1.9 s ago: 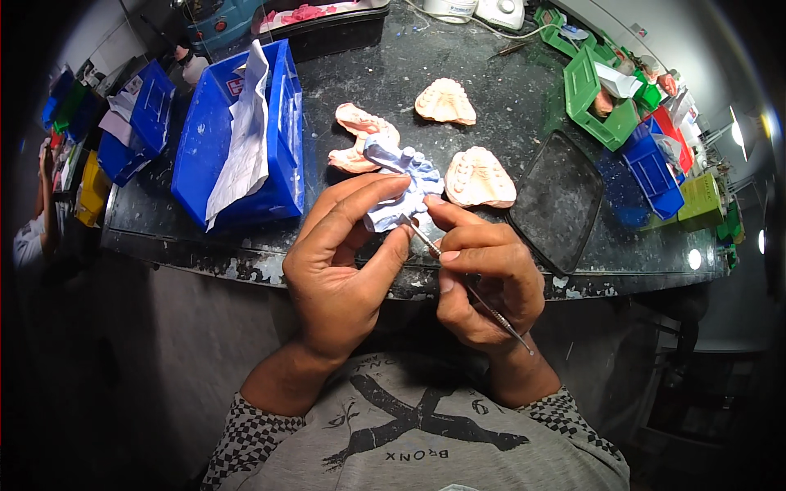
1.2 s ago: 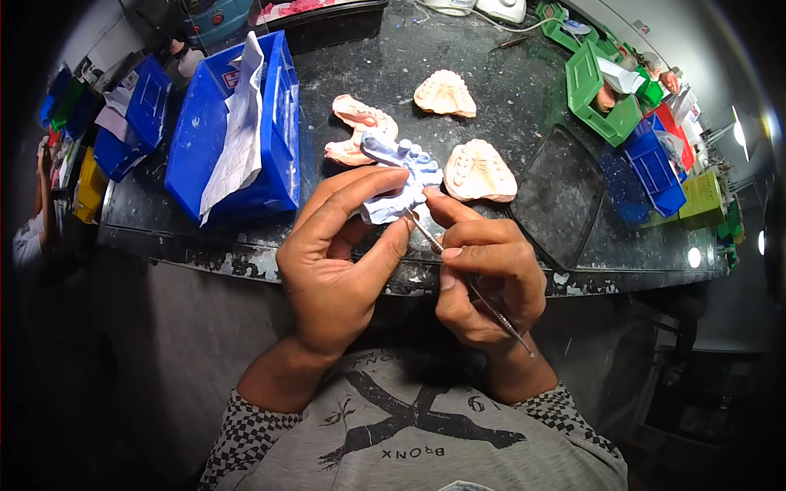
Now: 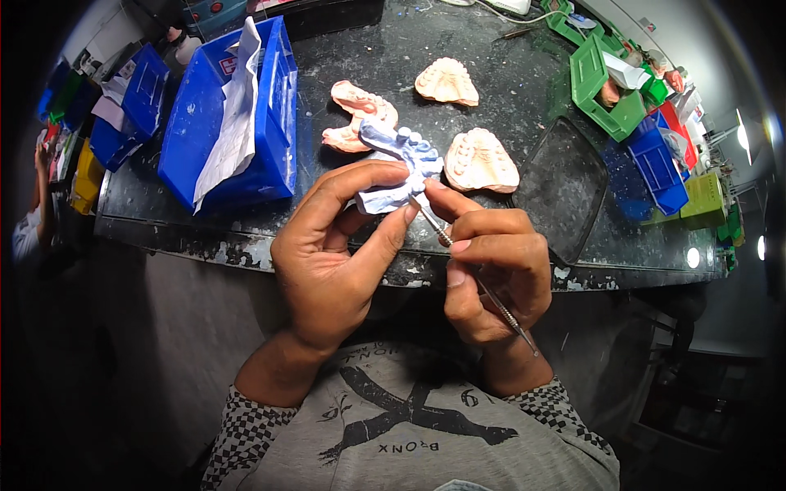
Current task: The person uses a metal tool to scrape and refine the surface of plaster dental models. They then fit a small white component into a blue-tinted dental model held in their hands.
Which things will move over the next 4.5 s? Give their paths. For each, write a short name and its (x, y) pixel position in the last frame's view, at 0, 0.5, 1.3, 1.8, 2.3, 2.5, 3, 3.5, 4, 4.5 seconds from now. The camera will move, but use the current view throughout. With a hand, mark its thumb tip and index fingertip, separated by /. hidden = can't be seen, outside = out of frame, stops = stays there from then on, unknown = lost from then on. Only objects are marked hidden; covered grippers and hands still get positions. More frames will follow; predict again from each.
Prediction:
blue plaster dental model: (405, 168) (407, 169) (424, 184) (425, 187) (425, 189) (423, 189) (412, 204) (404, 193) (414, 189) (413, 187)
metal carving tool: (475, 277) (478, 275) (508, 249) (509, 252) (509, 254) (510, 253) (537, 265) (489, 249) (500, 243) (499, 243)
left hand: (404, 217)/(395, 171) (400, 220)/(385, 178) (396, 237)/(408, 213) (397, 240)/(409, 220) (397, 242)/(407, 227) (401, 242)/(408, 223) (410, 233)/(393, 192) (406, 222)/(386, 144) (416, 225)/(384, 162) (407, 224)/(377, 163)
right hand: (454, 260)/(460, 243) (463, 261)/(473, 241) (477, 228)/(493, 209) (476, 229)/(494, 215) (474, 232)/(491, 213) (478, 233)/(497, 214) (509, 210)/(498, 175) (422, 233)/(442, 196) (433, 226)/(459, 179) (432, 223)/(457, 183)

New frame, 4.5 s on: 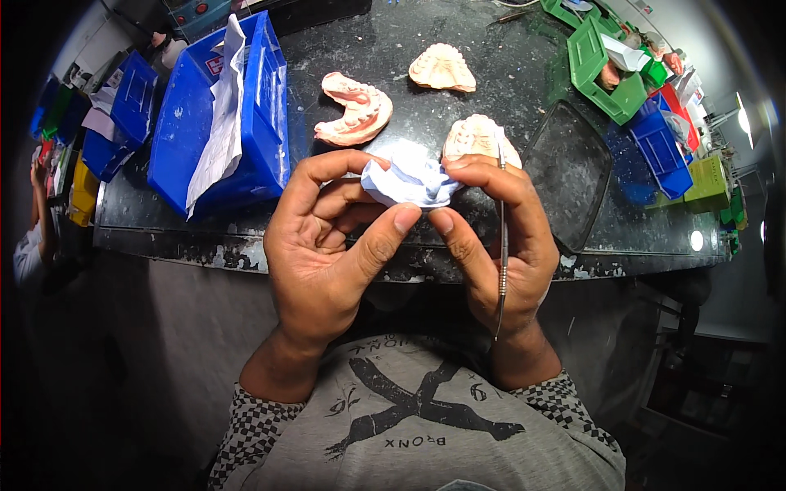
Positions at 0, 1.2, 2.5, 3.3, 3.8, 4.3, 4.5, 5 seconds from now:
blue plaster dental model: (411, 180) (410, 159) (385, 194) (359, 176) (392, 184) (363, 191) (368, 191) (387, 218)
metal carving tool: (504, 236) (512, 237) (500, 255) (507, 250) (500, 252) (492, 254) stops
left hand: (407, 220)/(372, 157) (375, 179)/(383, 120) (313, 163)/(358, 120) (343, 223)/(340, 154) (398, 259)/(374, 189) (367, 234)/(346, 184) (365, 230)/(347, 181) (343, 235)/(356, 156)
right hand: (433, 217)/(457, 175) (444, 219)/(471, 178) (435, 236)/(449, 180) (456, 223)/(472, 156) (446, 233)/(459, 170) (434, 240)/(446, 175) (439, 241)/(452, 176) (422, 254)/(446, 182)

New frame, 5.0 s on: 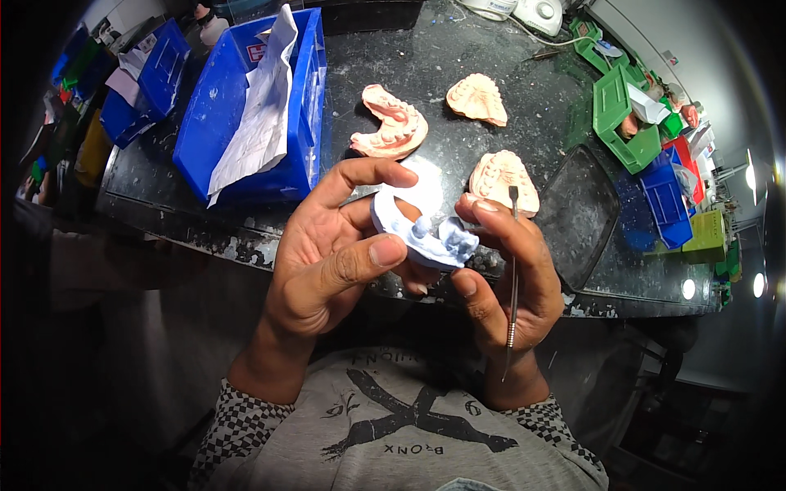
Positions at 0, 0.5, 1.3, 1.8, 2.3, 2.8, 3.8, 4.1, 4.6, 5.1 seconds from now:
blue plaster dental model: (424, 236) (434, 231) (445, 227) (446, 221) (436, 203) (429, 199) (404, 203) (394, 205) (404, 206) (397, 200)
metal carving tool: (513, 285) (511, 286) (519, 289) (514, 287) (534, 289) (528, 282) (504, 291) (498, 292) (539, 318) (501, 234)
left hand: (384, 246)/(399, 172) (392, 229)/(407, 170) (414, 243)/(424, 175) (425, 250)/(426, 168) (393, 221)/(412, 150) (384, 215)/(405, 144) (351, 217)/(378, 144) (346, 231)/(367, 139) (359, 227)/(374, 139) (346, 216)/(365, 134)
right hand: (445, 273)/(479, 211) (445, 268)/(474, 227) (451, 267)/(479, 238) (451, 266)/(474, 235) (475, 273)/(504, 219) (474, 272)/(494, 217) (450, 278)/(463, 230) (440, 301)/(449, 232) (513, 260)/(481, 210) (481, 270)/(496, 256)

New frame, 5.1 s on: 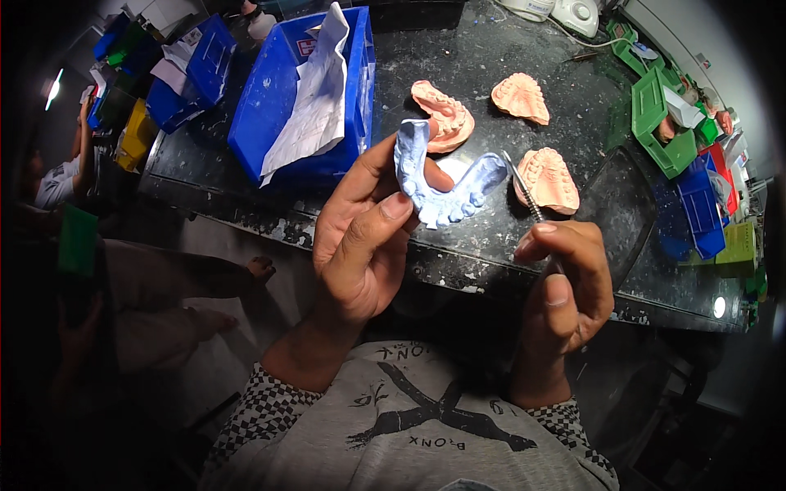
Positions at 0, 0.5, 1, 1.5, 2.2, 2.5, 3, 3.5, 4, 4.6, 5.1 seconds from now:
metal carving tool: (542, 228) (500, 253) (512, 249) (509, 250) stops
left hand: (393, 204)/(412, 127) (395, 210)/(408, 131) (407, 214)/(412, 129) (406, 212)/(404, 127) (403, 208)/(404, 126) (403, 209)/(403, 127) (413, 211)/(406, 124) (432, 215)/(412, 127) stops
right hand: (521, 264)/(536, 249) (498, 286)/(529, 269) (532, 303)/(548, 266) (522, 300)/(539, 267) (515, 289)/(529, 263) (514, 290)/(528, 264) (513, 295)/(534, 270) (522, 300)/(538, 275) (520, 292)/(538, 267) stops

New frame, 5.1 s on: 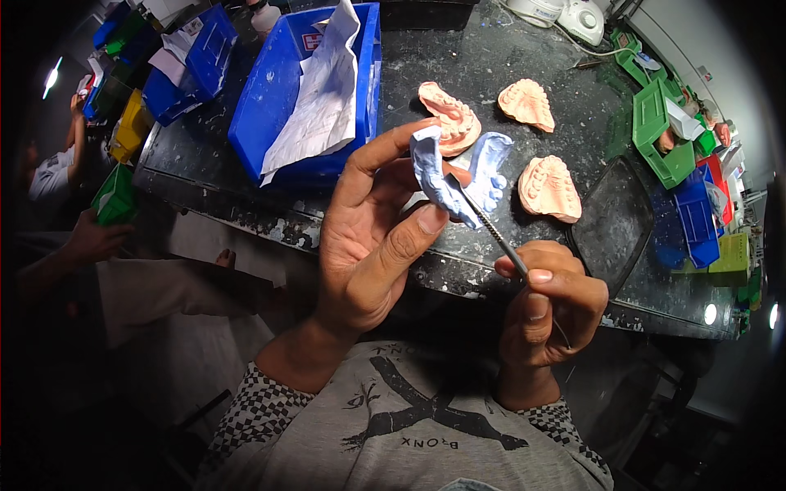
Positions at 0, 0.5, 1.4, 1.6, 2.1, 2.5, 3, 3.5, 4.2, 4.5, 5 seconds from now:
blue plaster dental model: (461, 188) (462, 187) (463, 187) (462, 187) (462, 188) (465, 187) (464, 186) (464, 182) (188, 205) (133, 141) (158, 75)
metal carving tool: (512, 255) (512, 255) (513, 255) (512, 255) (512, 255) (513, 255) (513, 255) (532, 252) (579, 233) (558, 237) (548, 236)
left hand: (439, 217)/(422, 126) (441, 218)/(424, 127) (441, 217)/(424, 127) (441, 218)/(424, 127) (441, 218)/(424, 127) (439, 216)/(417, 122) (441, 215)/(419, 123) (442, 212)/(424, 125) (168, 236)/(175, 195) (114, 167)/(122, 136) (151, 53)/(158, 58)
right hand: (521, 294)/(539, 273) (521, 292)/(539, 271) (522, 295)/(539, 274) (521, 294)/(538, 273) (523, 295)/(540, 274) (521, 295)/(538, 274) (520, 291)/(538, 275) (541, 291)/(559, 271) (573, 277)/(578, 251) (568, 273)/(570, 248) (552, 259)/(552, 241)

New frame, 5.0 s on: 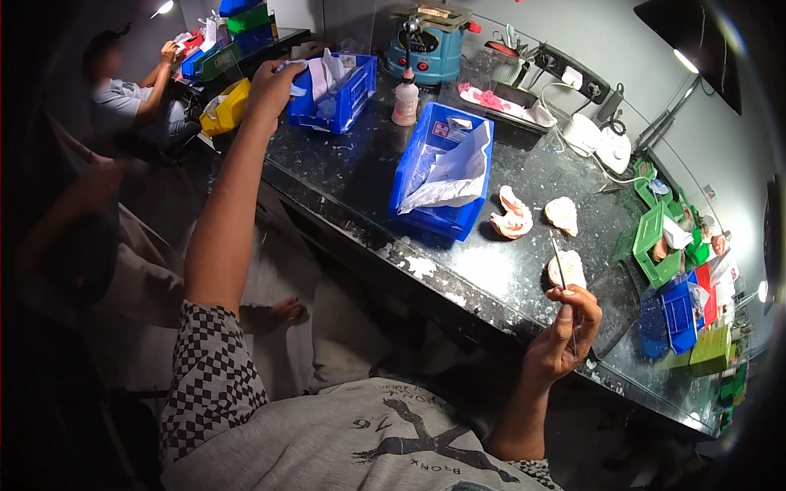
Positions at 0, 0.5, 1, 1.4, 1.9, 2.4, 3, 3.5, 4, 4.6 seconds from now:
blue plaster dental model: (292, 81) (270, 72) (310, 82) (336, 115) (338, 119) (345, 121) (343, 121) (343, 122) (371, 175) (373, 174)
metal carving tool: (565, 295) (562, 296) (559, 295) (555, 295) (554, 293) stops
blue plastic bin with papers and models: (333, 91) (333, 91) (333, 91) (344, 97) (348, 102) stops
left hand: (298, 59)/(295, 66) (269, 61)/(292, 53) (310, 73)/(304, 76) (328, 96)/(316, 69) (321, 105)/(316, 110) (332, 128)/(332, 108) (332, 136)/(336, 124) (324, 133)/(320, 121) (354, 192)/(360, 179) (366, 69)/(341, 72)
right hand: (566, 310)/(567, 298) (560, 310)/(562, 299) (562, 309)/(560, 297) (556, 309)/(556, 298) (556, 309)/(556, 298) (554, 308)/(553, 297) (553, 308)/(551, 297) (553, 309)/(553, 297) (548, 307)/(546, 295) (552, 303)/(548, 291)

